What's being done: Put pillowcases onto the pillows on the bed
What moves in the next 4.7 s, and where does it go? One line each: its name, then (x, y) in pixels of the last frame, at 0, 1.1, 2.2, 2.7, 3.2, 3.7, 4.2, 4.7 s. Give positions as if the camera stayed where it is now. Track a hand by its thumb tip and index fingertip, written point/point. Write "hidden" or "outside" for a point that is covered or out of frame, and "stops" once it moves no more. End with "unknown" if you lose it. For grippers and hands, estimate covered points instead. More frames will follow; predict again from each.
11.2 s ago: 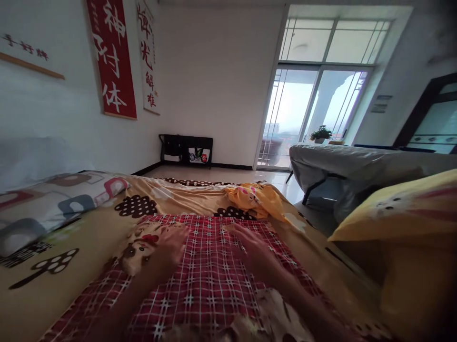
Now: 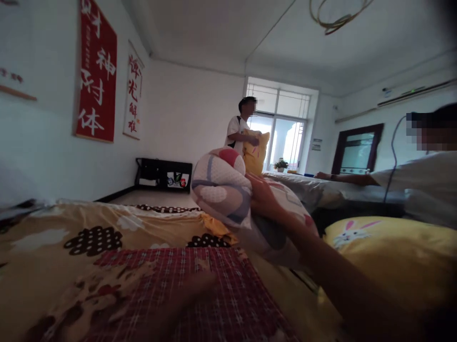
red plaid pillowcase: (157, 296) (136, 312) (118, 334) (113, 331) (123, 323) outside outside (108, 332)
white pillow with pink and gray squares: (257, 207) (263, 256) (261, 274) (269, 274) (273, 276) (272, 278) (268, 269) (271, 271)
left hand: (220, 298)/(216, 296) (211, 287)/(208, 281) (181, 255)/(182, 263) (192, 241)/(193, 246) (211, 263)/(215, 256) (182, 295)/(185, 298) (183, 274)/(181, 286) (192, 296)/(196, 295)
right hand: (239, 197)/(240, 192) (235, 250)/(231, 238) (215, 276)/(211, 271) (214, 293)/(207, 282) (213, 278)/(205, 268) (225, 301)/(204, 268) (236, 283)/(214, 268) (223, 304)/(203, 287)

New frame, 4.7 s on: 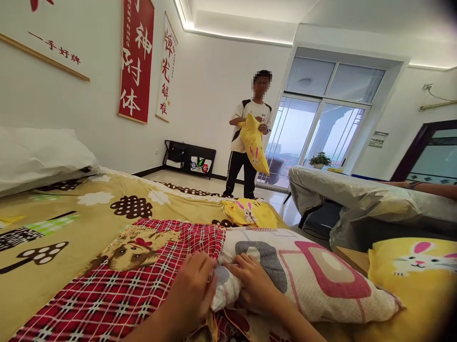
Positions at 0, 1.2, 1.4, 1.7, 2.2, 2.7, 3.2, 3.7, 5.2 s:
red plaid pillowcase: (143, 283) (144, 283) (146, 285) (156, 284) (154, 287) (162, 289) (160, 283) hidden (162, 288)
white pillow with pink and gray squares: (300, 274) (297, 279) (297, 282) (294, 283) (296, 292) (276, 301) (258, 297) (268, 298) (262, 281)
left hand: (214, 274)/(218, 274) (221, 285)/(221, 296) (207, 296)/(207, 309) (224, 287)/(228, 291) (225, 287)/(232, 292) (221, 341)/(227, 339) outside unknown
right hand: (241, 288)/(222, 268) (222, 303)/(221, 297) (254, 309)/(235, 294) (281, 285)/(267, 261) (257, 274)/(246, 264) (263, 320)/(246, 293) (245, 246)/(245, 240) (263, 272)/(249, 260) (237, 298)/(228, 300)

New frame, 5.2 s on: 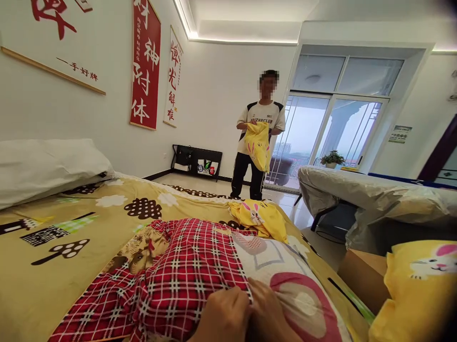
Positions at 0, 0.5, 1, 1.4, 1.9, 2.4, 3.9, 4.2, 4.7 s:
red plaid pillowcase: (171, 280) (178, 286) (172, 272) (170, 270) (165, 263) (164, 264) hidden (147, 277) (146, 272)
white pillow with pink and gray squares: (268, 280) (268, 295) (258, 288) (266, 290) (260, 280) (245, 274) (233, 292) (231, 298) (233, 292)
left hand: (246, 306)/(246, 316) outside (236, 290)/(227, 295) (235, 229)/(232, 233) (256, 223)/(252, 223) (210, 307)/(211, 303) unknown
right hand: (243, 295)/(234, 296) (295, 302)/(277, 269) (249, 259)/(250, 256) (268, 269)/(262, 274) (256, 231)/(250, 226) (266, 308)/(251, 281) (244, 247)/(245, 238) (248, 257)/(250, 239) (258, 273)/(258, 252)

